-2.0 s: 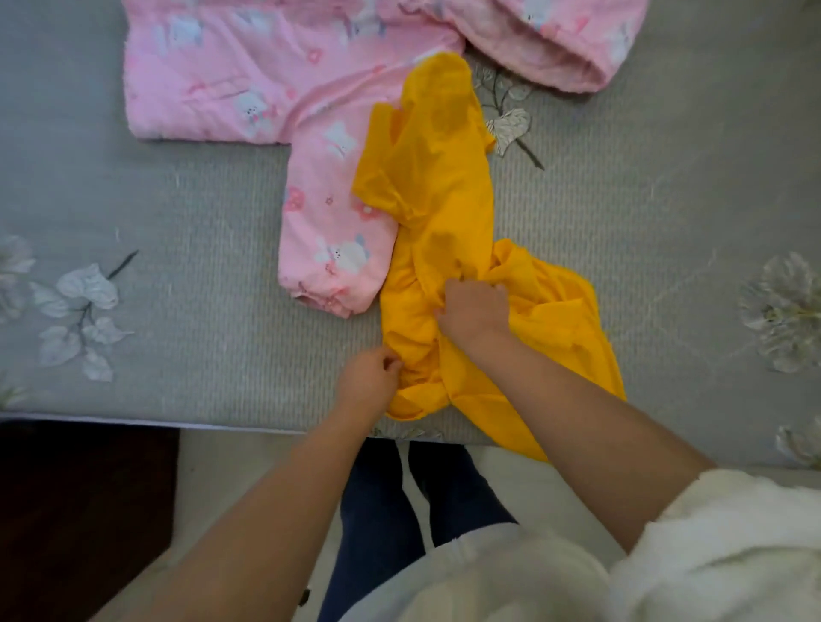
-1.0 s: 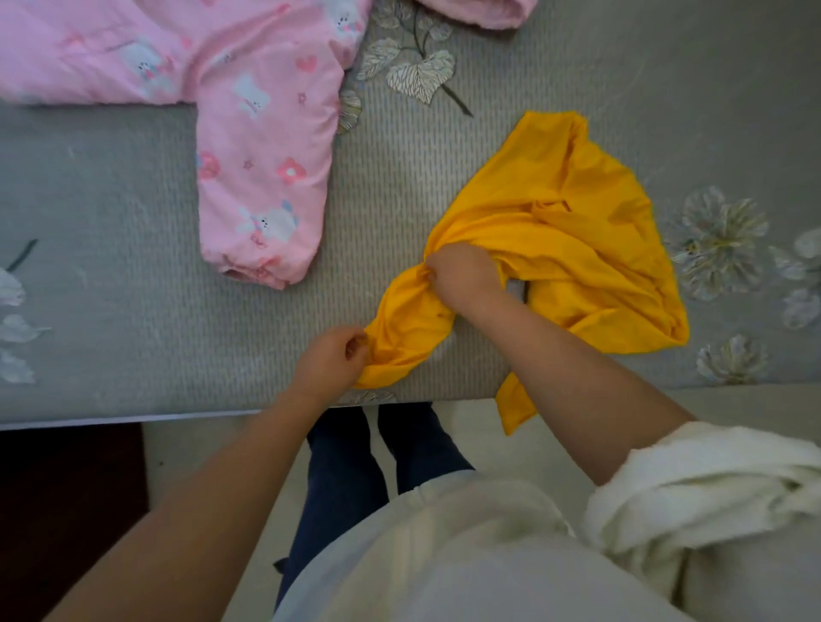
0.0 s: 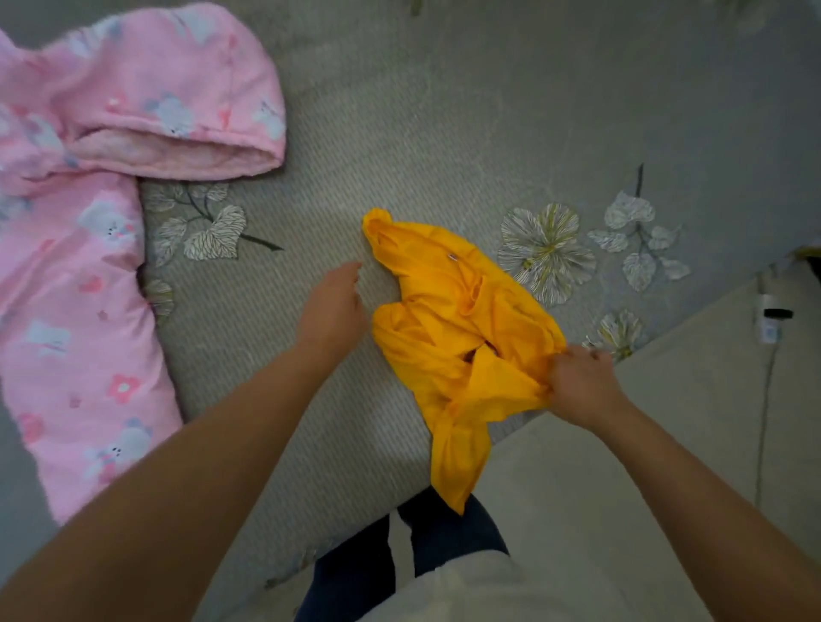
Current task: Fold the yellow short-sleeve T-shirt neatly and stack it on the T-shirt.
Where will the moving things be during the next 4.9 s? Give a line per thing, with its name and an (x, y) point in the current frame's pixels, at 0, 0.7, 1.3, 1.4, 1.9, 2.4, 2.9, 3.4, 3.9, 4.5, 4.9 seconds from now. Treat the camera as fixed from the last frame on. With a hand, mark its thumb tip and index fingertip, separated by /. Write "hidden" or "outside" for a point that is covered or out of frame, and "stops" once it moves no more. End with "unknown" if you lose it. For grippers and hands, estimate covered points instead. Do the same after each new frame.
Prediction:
yellow short-sleeve T-shirt: (464, 340) (485, 323) hidden hidden hidden hidden outside (559, 115) (487, 141) (466, 172) (473, 175)
left hand: (354, 292)/(351, 260) (403, 207)/(403, 195) unknown
right hand: (545, 385)/(545, 381) (554, 235)/(546, 232) unknown

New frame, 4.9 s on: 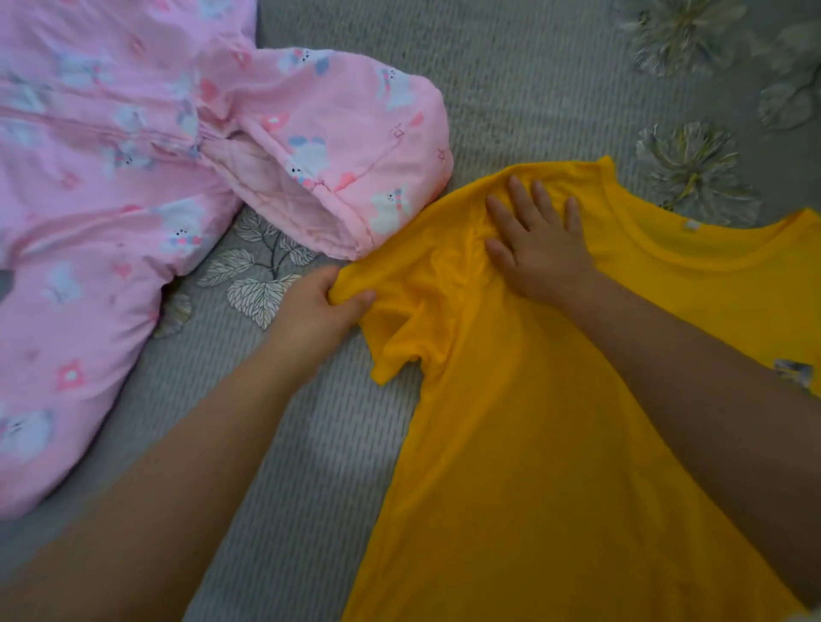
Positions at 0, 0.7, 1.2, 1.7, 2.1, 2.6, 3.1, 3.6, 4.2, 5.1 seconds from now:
yellow short-sleeve T-shirt: (584, 462) (622, 501) (622, 478) (644, 504) (641, 494) (678, 496) (659, 485) (637, 474) (683, 500) (599, 553)
left hand: (372, 291)/(370, 292) (486, 407)/(463, 351) (447, 390)/(447, 373) (673, 391)/(663, 354) (770, 387)/(720, 317) (797, 399)/(714, 330) (771, 371)/(732, 316) outside outside outside
right hand: (485, 238)/(488, 192) (637, 319)/(650, 295) (604, 275)/(600, 250) outside outside outside outside outside outside outside

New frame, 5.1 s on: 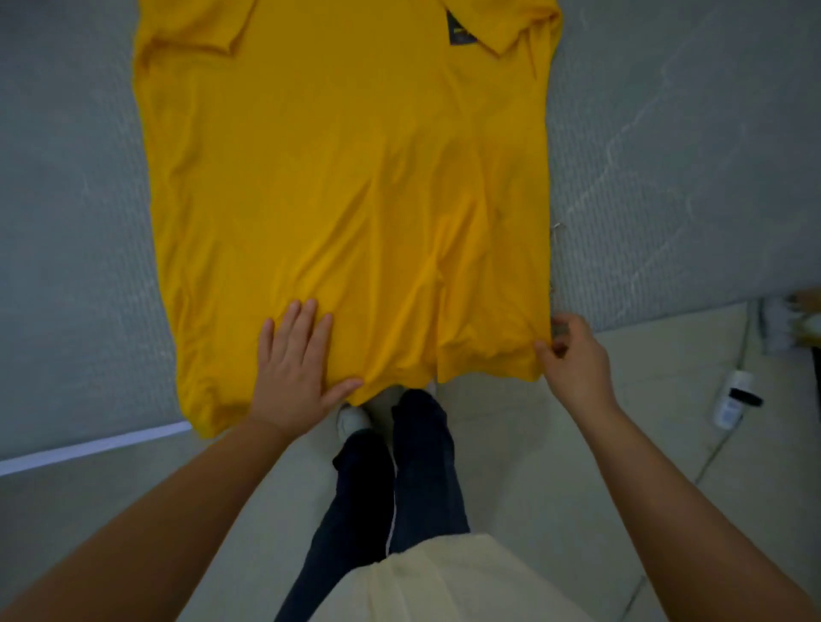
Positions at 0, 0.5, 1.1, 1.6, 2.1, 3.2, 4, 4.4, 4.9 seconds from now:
yellow short-sleeve T-shirt: (359, 180) (364, 196) (363, 193) (383, 204) (373, 258) (343, 132) (353, 115) (356, 112) (349, 97)
left hand: (367, 353)/(318, 329) (333, 394)/(307, 338) (374, 396)/(368, 336) (331, 377)/(345, 342) (184, 506)/(192, 452) outside outside (150, 219)/(141, 232) (96, 213)/(123, 227)
right hand: (536, 334)/(547, 314) (605, 340)/(618, 318) (484, 347)/(466, 332) (555, 340)/(527, 314) (586, 429)/(558, 388) outside outside (536, 182)/(547, 191) (593, 172)/(591, 185)

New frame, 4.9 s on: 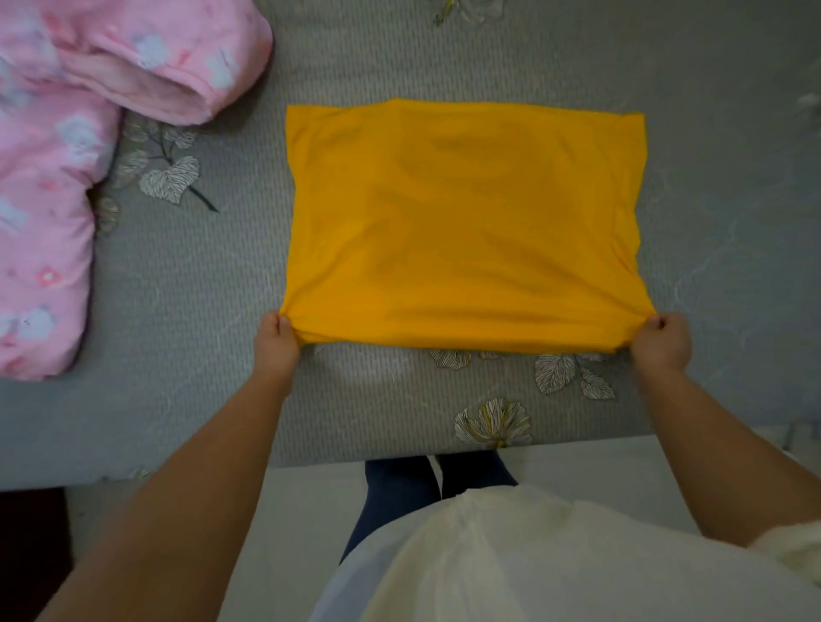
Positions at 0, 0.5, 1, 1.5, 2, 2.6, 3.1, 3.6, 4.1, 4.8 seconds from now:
yellow short-sleeve T-shirt: (464, 231) (472, 236) (472, 224) (515, 259) (417, 258) (388, 235) (416, 232) (569, 307) outside hidden
left hand: (281, 317)/(293, 323) (294, 344)/(277, 310) (560, 224)/(591, 198) (601, 177)/(603, 173) (452, 149)/(464, 121) (267, 186)/(303, 160) (337, 199)/(373, 183) (577, 230)/(624, 200) unknown
right hand: (662, 319)/(657, 321) (643, 341)/(657, 331) (604, 321)/(608, 340) (617, 315)/(646, 335) (438, 337)/(457, 353) (263, 344)/(311, 326) (349, 322)/(366, 318) (677, 409)/(696, 348) unknown

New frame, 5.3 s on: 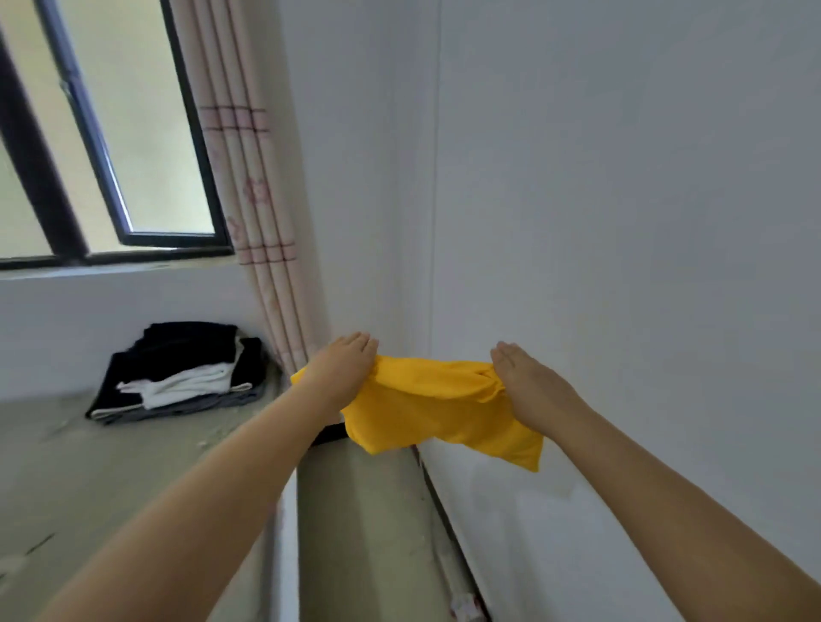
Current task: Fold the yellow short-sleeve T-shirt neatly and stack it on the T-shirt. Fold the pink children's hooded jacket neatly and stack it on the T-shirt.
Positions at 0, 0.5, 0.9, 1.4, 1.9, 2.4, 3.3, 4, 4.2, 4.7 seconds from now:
yellow short-sleeve T-shirt: (434, 404) (278, 372) (232, 353) (178, 307) (188, 341) stops
left hand: (356, 355)/(379, 322) (205, 326)/(218, 297) (175, 318)/(182, 298) (138, 292)/(138, 282) (158, 365)/(158, 350) outside outside outside outside outside
right hand: (510, 373)/(490, 334) (314, 313)/(303, 291) (263, 300)/(247, 287) (218, 292)/(203, 281) (216, 360)/(202, 350) outside outside outside outside outside

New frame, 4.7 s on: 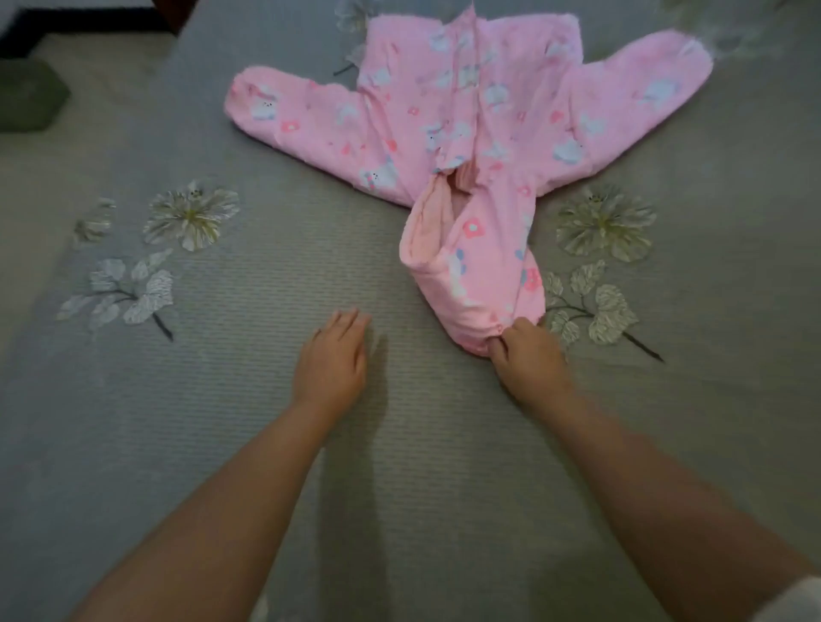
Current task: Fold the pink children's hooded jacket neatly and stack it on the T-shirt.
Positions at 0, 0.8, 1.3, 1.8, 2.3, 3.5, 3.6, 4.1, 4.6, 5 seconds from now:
pink children's hooded jacket: (464, 135) (686, 603) outside outside outside (538, 493) (529, 484) (569, 499) (538, 495) (539, 456)
left hand: (357, 340)/(361, 311) outside outside/(804, 572) (555, 594)/(511, 546) (456, 500)/(440, 468) (309, 523)/(305, 542) (293, 504)/(282, 513) (509, 523)/(522, 476) (520, 607)/(508, 607) (468, 354)/(425, 321)
right hand: (493, 335)/(507, 349) outside outside outside outside (536, 554)/(539, 496) (508, 540)/(505, 480) (790, 523)/(770, 525) (597, 512)/(560, 459) (643, 269)/(632, 263)

